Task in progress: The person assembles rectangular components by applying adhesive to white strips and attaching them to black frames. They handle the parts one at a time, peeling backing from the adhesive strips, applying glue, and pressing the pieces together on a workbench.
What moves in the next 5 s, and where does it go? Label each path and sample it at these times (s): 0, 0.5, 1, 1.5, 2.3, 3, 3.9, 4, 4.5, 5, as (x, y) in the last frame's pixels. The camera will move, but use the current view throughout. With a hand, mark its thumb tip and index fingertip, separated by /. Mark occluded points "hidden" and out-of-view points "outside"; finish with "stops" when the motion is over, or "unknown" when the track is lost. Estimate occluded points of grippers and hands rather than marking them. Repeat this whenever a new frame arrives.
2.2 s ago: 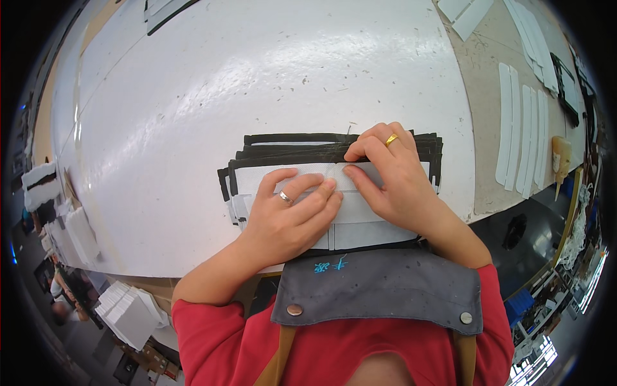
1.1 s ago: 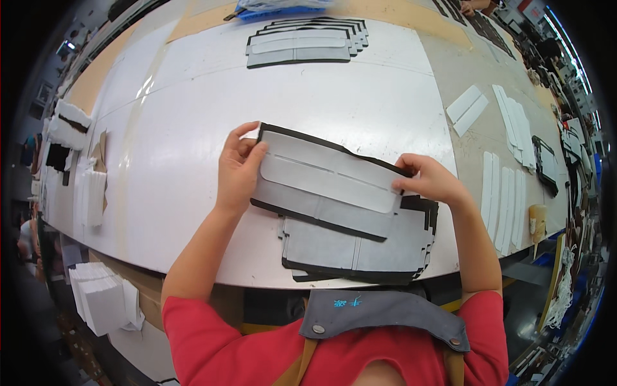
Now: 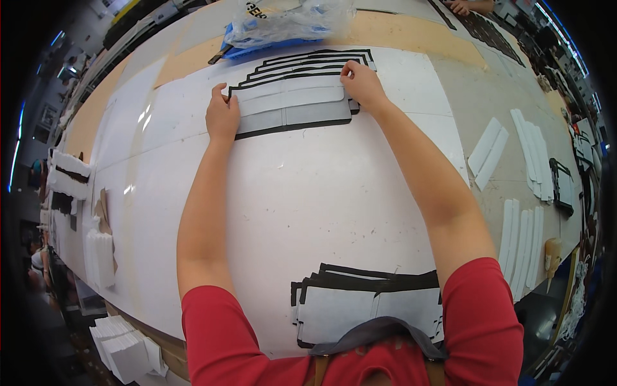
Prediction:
white slotted strip: (509, 239) (502, 245) (495, 251) (533, 210) (378, 305) (371, 303) stops
left hand: (234, 98)/(224, 86) (220, 119)/(216, 108) (328, 196)/(333, 180) (378, 289)/(385, 264) (322, 329)/(312, 319) (310, 320)/(314, 305) (307, 317)/(314, 299) (307, 317)/(313, 299) (316, 314)/(321, 302) (351, 323)/(357, 321)
right hand: (343, 77)/(344, 73) (467, 122)/(464, 119) (500, 210)/(500, 208) (533, 234)/(530, 225) (441, 311)/(459, 290) (425, 319)/(428, 305) (427, 319)/(430, 298) (427, 318)/(431, 297) (428, 301)/(430, 291) (395, 292)/(397, 284)

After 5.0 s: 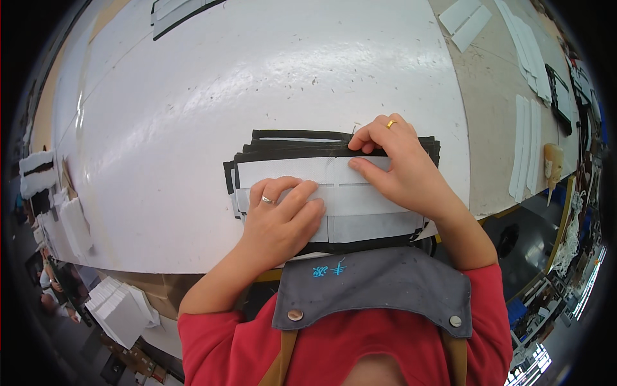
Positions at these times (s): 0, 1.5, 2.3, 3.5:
black-edged grey panel: (334, 220) (331, 218) (297, 175) (207, 4)
white slotted strip: (335, 184) (339, 184) (297, 145) outside
left hand: (312, 211)/(317, 207) (241, 194)/(241, 162) (206, 148)/(186, 111) (154, 21)/(138, 17)
right hand: (362, 163)/(362, 152) (418, 174)/(408, 168) (350, 128)/(348, 103) outside

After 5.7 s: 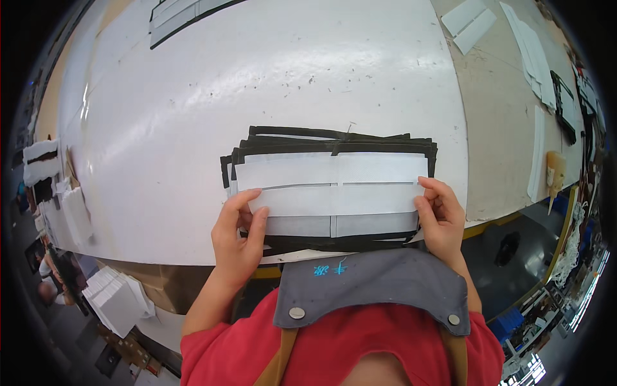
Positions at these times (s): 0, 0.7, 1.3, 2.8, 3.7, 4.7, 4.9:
white slotted strip: (335, 184) (341, 186) (333, 185) (341, 185) (340, 178) stops
left hand: (263, 212)/(256, 193) (266, 208)/(264, 180) (260, 206)/(261, 179) (322, 205)/(337, 195) (290, 199)/(307, 173) (290, 199)/(321, 187) (288, 198)/(310, 182)
right hand: (416, 201)/(419, 181) (417, 198)/(414, 180) (415, 199)/(413, 173) (358, 158)/(360, 153) (363, 152)/(361, 144) (363, 153)/(362, 142) (370, 160)/(366, 155)

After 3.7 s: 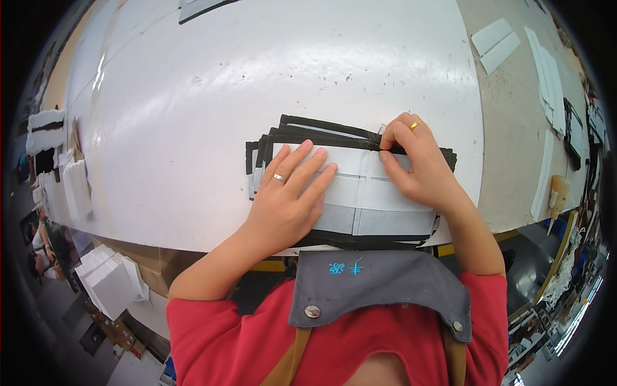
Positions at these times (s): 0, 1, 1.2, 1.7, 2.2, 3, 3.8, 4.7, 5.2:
black-edged grey panel: (357, 212) (358, 205) (359, 206) (343, 178) (237, 9) (240, 1) (229, 0) stops
white slotted strip: (361, 177) (362, 171) (362, 176) (347, 152) outside outside outside stops
white slotted strip: (544, 174) (544, 174) (544, 174) (544, 174) (544, 174) (544, 174) (550, 186) (546, 181) (402, 162)
left hand: (311, 192)/(333, 167) (311, 192)/(345, 183) (310, 191)/(337, 177) (242, 141)/(233, 108) (166, 17)/(159, 11) (180, 5)/(175, 4) outside (423, 151)/(398, 92) (296, 175)/(292, 165)
right hand: (389, 154)/(389, 146) (390, 155)/(390, 144) (397, 162)/(394, 157) (390, 140)/(390, 121) outside outside (535, 137)/(535, 134) (536, 152)/(532, 147) (478, 185)/(496, 162)

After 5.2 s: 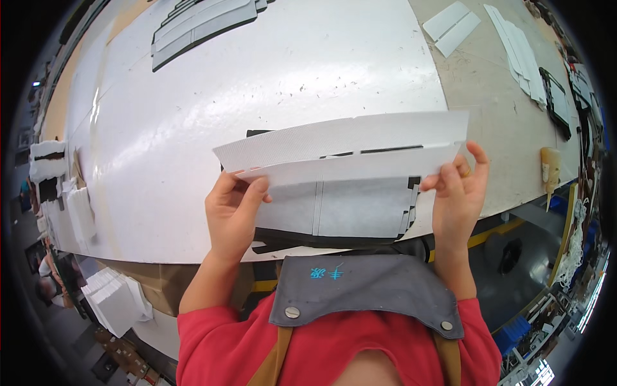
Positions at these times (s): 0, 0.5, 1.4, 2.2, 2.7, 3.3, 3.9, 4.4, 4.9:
black-edged grey panel: (323, 203) (323, 203) (323, 203) (323, 203) (323, 203) (326, 212) (316, 209) (281, 178) (224, 63)
white slotted strip: (347, 152) (327, 186) (328, 186) (326, 180) (332, 182) (335, 184) (318, 179) (284, 155) (220, 44)
left hand: (262, 181)/(258, 172) (257, 203)/(256, 181) (254, 198)/(259, 173) (288, 197)/(299, 179) (310, 207)/(329, 192) (313, 206)/(328, 192) (221, 178)/(209, 148) (203, 146)/(195, 123) (161, 67)/(151, 57)
right hand: (447, 168)/(465, 142) (401, 218)/(405, 191) (400, 218)/(398, 191) (386, 178)/(387, 165) (350, 164)/(350, 157) (350, 163)/(350, 158) (351, 158)/(351, 154) (382, 155)/(379, 127) (303, 17)/(304, 20)

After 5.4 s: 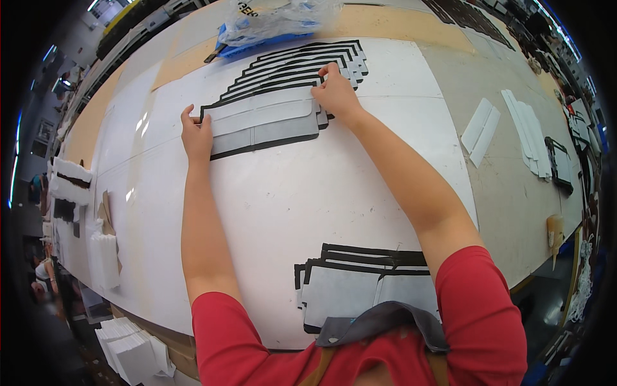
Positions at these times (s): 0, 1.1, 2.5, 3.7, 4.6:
white slotted strip: (480, 131) (491, 130) (541, 259) stops
white slotted strip: hidden (518, 119) (518, 119) (519, 146) (539, 142)
white slotted strip: hidden (526, 128) (526, 128) (553, 191) (545, 202)
left hand: (206, 116)/(191, 106) (175, 121)/(174, 116) (464, 224)/(461, 216) (507, 139)/(506, 147) (521, 230)/(509, 224)
right hand: (314, 90)/(322, 75) (458, 142)/(460, 137) (513, 146)/(513, 140) (555, 198)/(551, 194) (522, 227)/(518, 224)

